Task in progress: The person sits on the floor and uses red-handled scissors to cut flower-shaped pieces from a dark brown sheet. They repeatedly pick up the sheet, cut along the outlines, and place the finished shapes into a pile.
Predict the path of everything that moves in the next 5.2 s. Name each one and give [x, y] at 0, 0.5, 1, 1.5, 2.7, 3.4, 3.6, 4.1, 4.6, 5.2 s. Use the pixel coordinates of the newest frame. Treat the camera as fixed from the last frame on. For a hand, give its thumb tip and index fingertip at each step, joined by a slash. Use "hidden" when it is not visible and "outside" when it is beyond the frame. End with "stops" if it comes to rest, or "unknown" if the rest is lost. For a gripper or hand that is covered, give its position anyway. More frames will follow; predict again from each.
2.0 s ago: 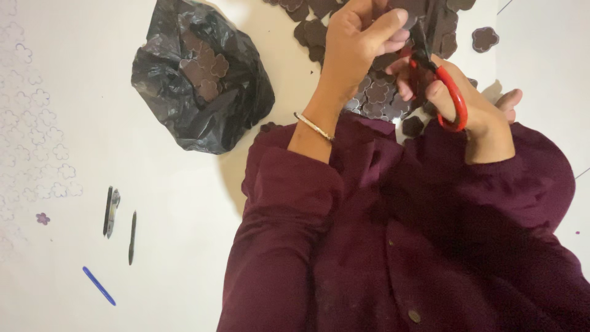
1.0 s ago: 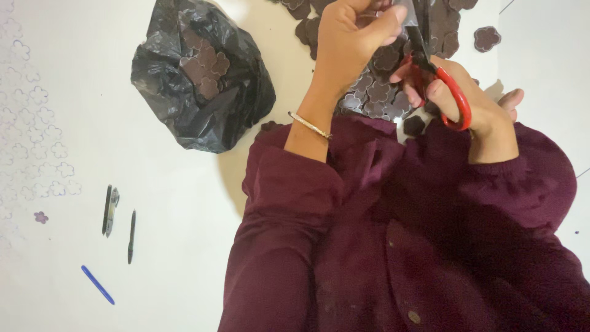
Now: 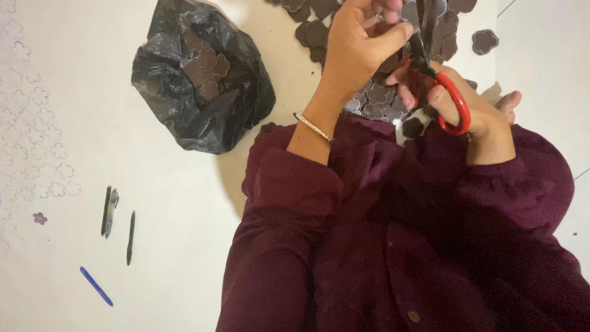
red-handled scissors: [423, 65] [425, 67] [423, 64] [418, 59] [426, 59] [430, 59] [427, 58] [427, 59] [430, 60] [451, 46]
brown flower cutout: [409, 17] [412, 16] [409, 12] [396, 4] [400, 16] [403, 13] [403, 15] [403, 20] [402, 24] [406, 25]
left hand: [407, 27]/[398, 7] [409, 29]/[399, 11] [406, 25]/[395, 4] [397, 19]/outside [400, 22]/[407, 21] [408, 28]/[413, 25] [415, 25]/[411, 28] [411, 26]/[406, 17] [411, 26]/[403, 19] [410, 36]/[415, 25]
right hand: [444, 99]/[393, 87] [455, 89]/[394, 93] [445, 93]/[391, 84] [414, 91]/[398, 64] [395, 96]/[432, 39] [401, 91]/[426, 51] [415, 86]/[411, 65] [433, 82]/[399, 81] [435, 81]/[408, 85] [429, 55]/[422, 55]

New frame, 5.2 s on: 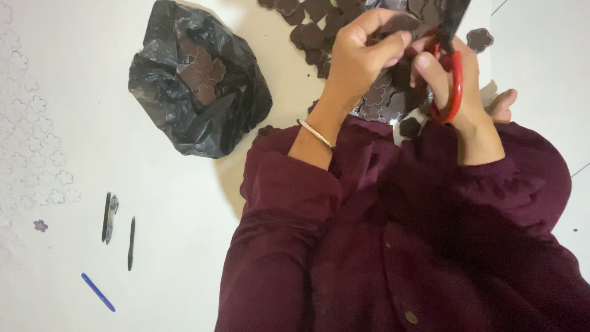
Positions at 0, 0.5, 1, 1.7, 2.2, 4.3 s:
red-handled scissors: [444, 46] [462, 36] [463, 33] [560, 48] hidden [551, 59]
brown flower cutout: [399, 26] [417, 42] [414, 37] hidden hidden hidden
left hand: [404, 37]/[408, 26] [401, 40]/[410, 27] [402, 36]/[411, 18] [195, 69]/[188, 57] [465, 35]/[472, 25] outside
right hand: [423, 56]/[417, 56] [426, 49]/[424, 75] [433, 41]/[429, 63] outside/[570, 48] outside [581, 46]/[568, 57]

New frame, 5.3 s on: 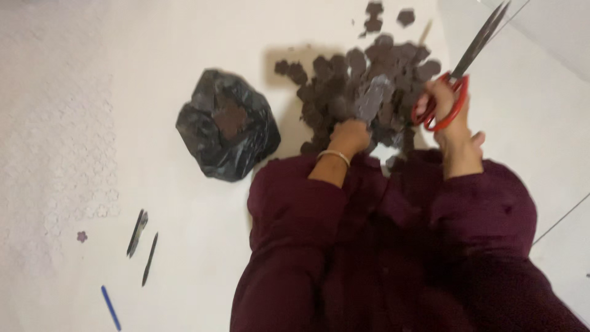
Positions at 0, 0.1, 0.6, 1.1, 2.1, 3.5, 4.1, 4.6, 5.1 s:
red-handled scissors: [453, 81] [458, 80] [462, 78] [437, 86] [396, 114] [393, 114] [402, 118] [407, 119] [409, 121]
brown flower cutout: hidden hidden hidden [377, 102] [374, 83] [373, 85] [372, 90] [371, 94] [371, 96]
left hand: [367, 134]/[362, 129] [369, 126]/[365, 119] [370, 147]/[371, 143] [381, 108]/[386, 98] [375, 91]/[378, 85] [372, 92]/[376, 88] [372, 96]/[376, 94] [372, 101]/[375, 101] [372, 102]/[372, 105]
right hand: [432, 82]/[428, 87] [436, 82]/[432, 87] [441, 86]/[435, 88] [411, 99]/[409, 99] [392, 123]/[382, 120] [406, 121]/[381, 133] [419, 125]/[397, 141] [422, 128]/[407, 145] [422, 129]/[412, 149]

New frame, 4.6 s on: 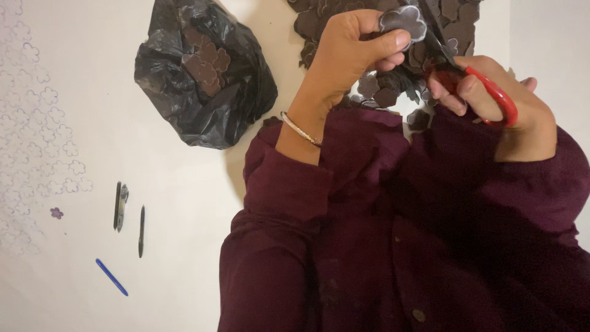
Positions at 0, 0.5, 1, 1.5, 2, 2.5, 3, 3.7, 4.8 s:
brown flower cutout: [403, 25] [402, 28] [404, 31] [404, 30] [402, 32] [413, 33] [412, 35] [412, 34] [418, 31]
left hand: [404, 36]/[406, 35] [405, 37]/[401, 41] [408, 39]/[408, 41] [407, 40]/[407, 40] [407, 42]/[404, 26] [416, 40]/[412, 42] [419, 35]/[413, 40] [416, 34]/[411, 41] [409, 27]/[418, 28]
right hand: [478, 83]/[438, 97] [475, 83]/[443, 101] [476, 81]/[430, 96] [478, 74]/[436, 100] [481, 74]/[423, 78] [467, 89]/[415, 81] [466, 93]/[416, 85] [479, 84]/[421, 93] [467, 75]/[414, 89]

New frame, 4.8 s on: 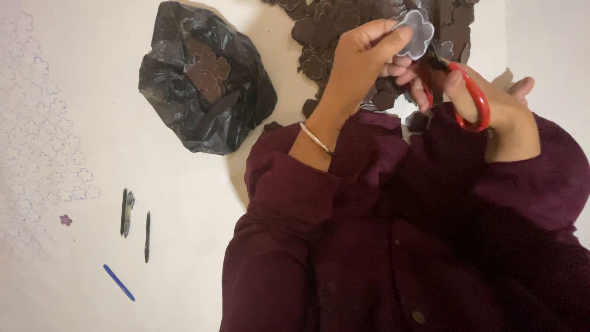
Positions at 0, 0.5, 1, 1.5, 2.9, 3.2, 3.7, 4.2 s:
red-handled scissors: [436, 63] [481, 21] [479, 23] [430, 52] [424, 58] stops
brown flower cutout: [413, 34] [410, 22] [420, 55] [396, 13] [397, 13] [396, 12] [399, 16] [403, 19]
left hand: [404, 31]/[414, 31] [393, 31]/[404, 20] [423, 71]/[426, 47] [400, 23]/[398, 19] [403, 18]/[399, 19] [399, 19]/[397, 13] [408, 25]/[402, 20] [409, 22]/[402, 20]
right hand: [462, 76]/[412, 91] [449, 39]/[441, 39] [434, 49]/[442, 35] [433, 73]/[413, 69] [445, 78]/[405, 82] [447, 75]/[413, 86] [450, 78]/[401, 83] [449, 76]/[402, 87]

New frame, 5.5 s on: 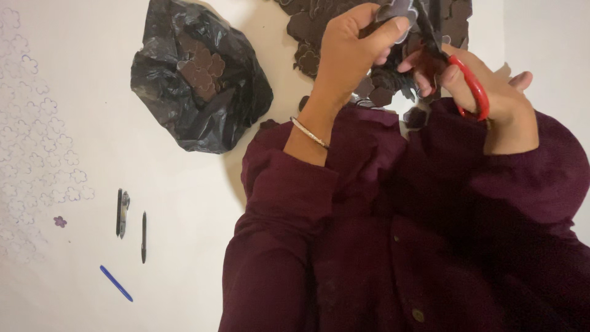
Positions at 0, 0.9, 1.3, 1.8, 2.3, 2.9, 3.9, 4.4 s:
red-handled scissors: [436, 50] [430, 52] [431, 51] [450, 30] [467, 12] [462, 6] [484, 251] [485, 273]
brown flower cutout: [396, 16] [396, 18] [399, 14] [404, 18] [417, 29] [393, 16] [476, 233] [485, 274]
left hand: [402, 23]/[400, 25] [401, 30]/[400, 10] [393, 14]/[398, 6] [386, 18]/[396, 10] [405, 29]/[406, 9] [392, 14]/[390, 10] [480, 249]/[482, 214] [494, 292]/[494, 253]
right hand: [459, 75]/[404, 71] [446, 79]/[405, 78] [443, 60]/[406, 75] [447, 49]/[415, 50] [425, 33]/[422, 38] [449, 15]/[413, 36] [483, 302]/[435, 223] outside/[440, 248]

